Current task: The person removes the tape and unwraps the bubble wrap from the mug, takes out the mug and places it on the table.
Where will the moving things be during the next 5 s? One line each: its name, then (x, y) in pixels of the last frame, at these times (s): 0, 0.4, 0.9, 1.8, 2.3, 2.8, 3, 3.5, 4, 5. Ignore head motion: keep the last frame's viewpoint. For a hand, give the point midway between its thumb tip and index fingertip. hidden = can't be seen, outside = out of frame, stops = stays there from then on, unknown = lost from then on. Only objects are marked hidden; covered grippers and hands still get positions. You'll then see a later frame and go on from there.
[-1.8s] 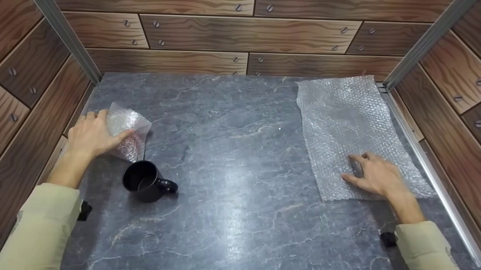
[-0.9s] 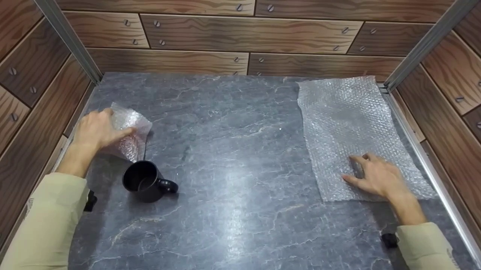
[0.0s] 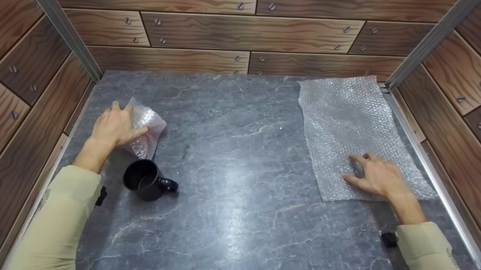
small bubble wrap sheet: (144, 129) (150, 130) (160, 131) (175, 131) (184, 131) (194, 132) (199, 132) (208, 134) (218, 135) (236, 141)
red mug with white interior: (143, 130) (150, 131) (159, 130) (175, 130) (184, 130) (195, 130) (200, 131) (208, 133) (219, 134) (238, 139)
left hand: (150, 122) (158, 121) (169, 121) (185, 122) (194, 123) (207, 123) (211, 123) (221, 125) (232, 127) (251, 134)
right hand: (349, 168) (349, 168) (349, 168) (348, 168) (348, 168) (349, 168) (348, 167) (347, 167) (334, 162) (286, 154)

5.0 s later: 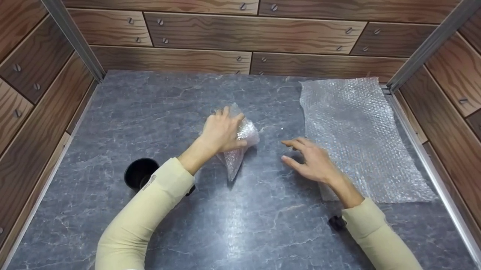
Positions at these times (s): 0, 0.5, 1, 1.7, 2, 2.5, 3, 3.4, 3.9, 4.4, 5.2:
small bubble wrap sheet: (238, 141) (244, 143) (247, 145) stops
red mug with white interior: (239, 139) (246, 141) (249, 143) stops
left hand: (252, 134) (258, 138) (263, 141) (263, 142) (261, 144) (257, 152) (250, 155) stops
right hand: (287, 154) (279, 147) (275, 143) (276, 145) (276, 148) (276, 153) (274, 158) (273, 161) (275, 161) (275, 161) (270, 160)

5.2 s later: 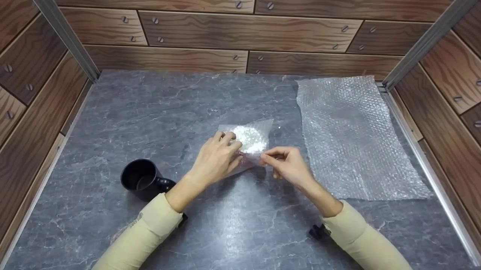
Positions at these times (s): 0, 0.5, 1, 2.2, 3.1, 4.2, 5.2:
left hand: (247, 156) (247, 156) (248, 155) (256, 151) (254, 153) (255, 152) (254, 148)
right hand: (267, 159) (265, 158) (264, 157) (265, 157) (265, 158) (269, 156) (271, 150)

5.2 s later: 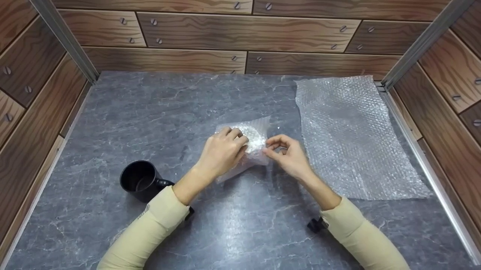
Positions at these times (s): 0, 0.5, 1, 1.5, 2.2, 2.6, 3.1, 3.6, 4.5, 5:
small bubble wrap sheet: (243, 149) (244, 148) (244, 148) (244, 148) (244, 145) (244, 144) (243, 143) (242, 141) stops
left hand: (253, 148) (252, 143) (253, 135) (251, 127) (248, 117) (246, 112) (245, 111) (245, 110) (236, 135) (240, 141)

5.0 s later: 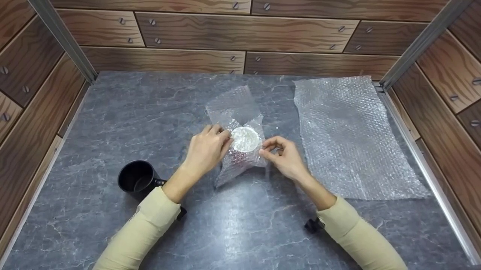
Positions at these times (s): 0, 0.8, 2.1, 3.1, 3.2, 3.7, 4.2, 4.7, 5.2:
right hand: (268, 153) (268, 153) (270, 161) (272, 171) (273, 172) (275, 174) (276, 180) (277, 185) (277, 189)

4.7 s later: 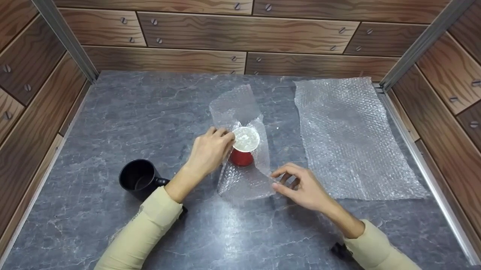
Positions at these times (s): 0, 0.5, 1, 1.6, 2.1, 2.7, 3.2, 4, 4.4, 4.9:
right hand: (278, 184) (277, 188) (276, 189) (277, 178) (271, 164) (263, 159) (259, 158) stops

